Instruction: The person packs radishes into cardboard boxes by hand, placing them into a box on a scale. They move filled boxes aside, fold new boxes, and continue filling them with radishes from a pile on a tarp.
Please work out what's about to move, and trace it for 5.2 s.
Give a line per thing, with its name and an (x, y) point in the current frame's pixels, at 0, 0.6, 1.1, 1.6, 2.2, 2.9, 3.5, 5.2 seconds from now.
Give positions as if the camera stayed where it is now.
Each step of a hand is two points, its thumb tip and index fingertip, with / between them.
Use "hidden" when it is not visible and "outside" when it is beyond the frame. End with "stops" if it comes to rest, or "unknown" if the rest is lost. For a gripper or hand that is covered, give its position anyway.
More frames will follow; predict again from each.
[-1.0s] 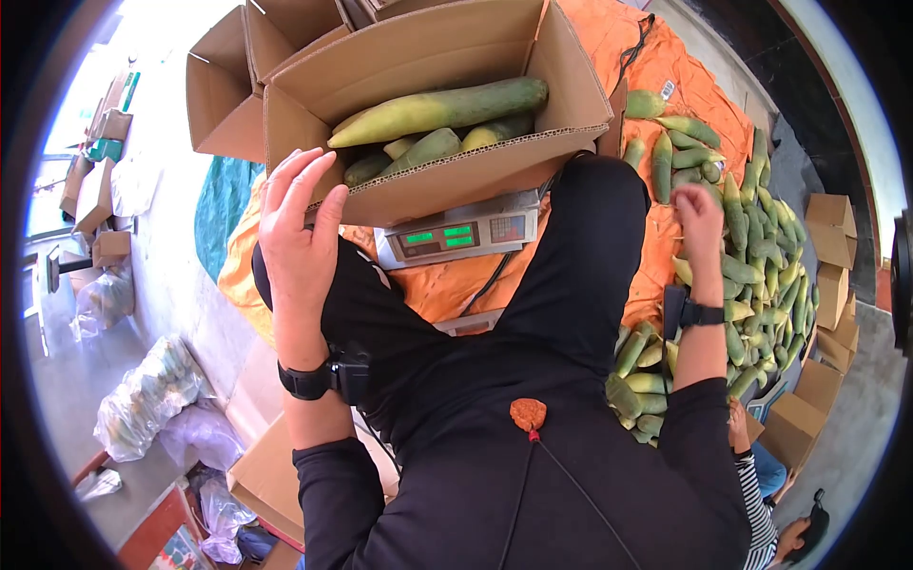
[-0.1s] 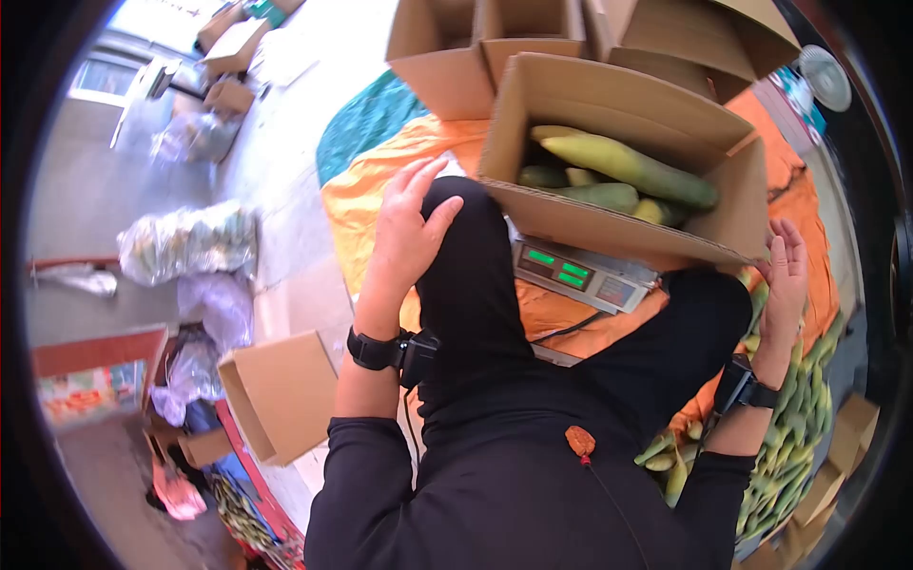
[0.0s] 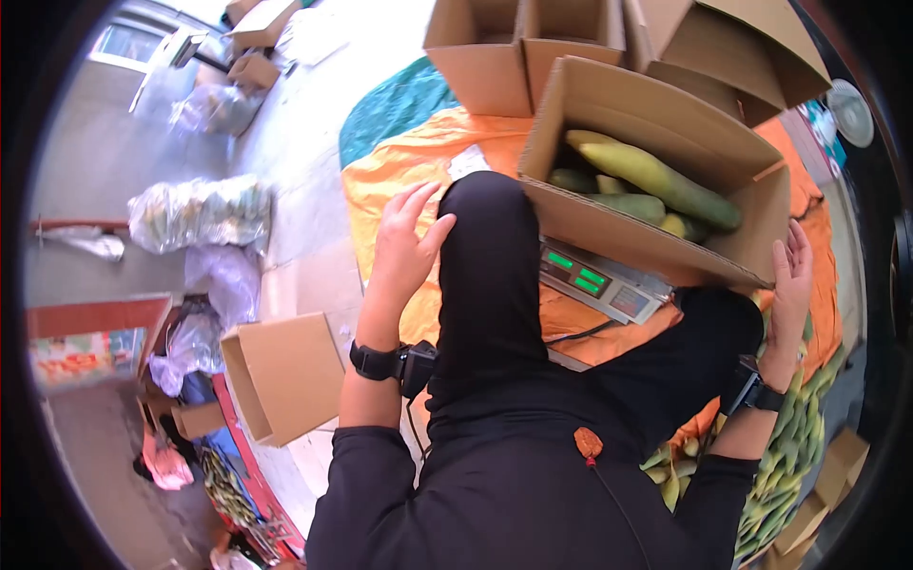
cardboard box filled with radishes: (656, 177) (656, 177) (656, 177) (656, 177) (656, 177) (671, 180) (604, 142) (365, 386)
empty cardboard box: (282, 376) (282, 376) (277, 368) (252, 213) outside outside stops
left hand: (444, 220)/(432, 185) (276, 396)/(250, 400) (293, 407)/(288, 406) (247, 275)/(243, 268) outside (573, 129)/(562, 102) (452, 119)/(451, 119) unknown
right hand: (781, 246)/(789, 225) (775, 247)/(792, 223) (770, 255)/(780, 235) (771, 255)/(780, 233) (771, 258)/(782, 234) (770, 230)/(773, 224) (734, 148)/(739, 144) unknown

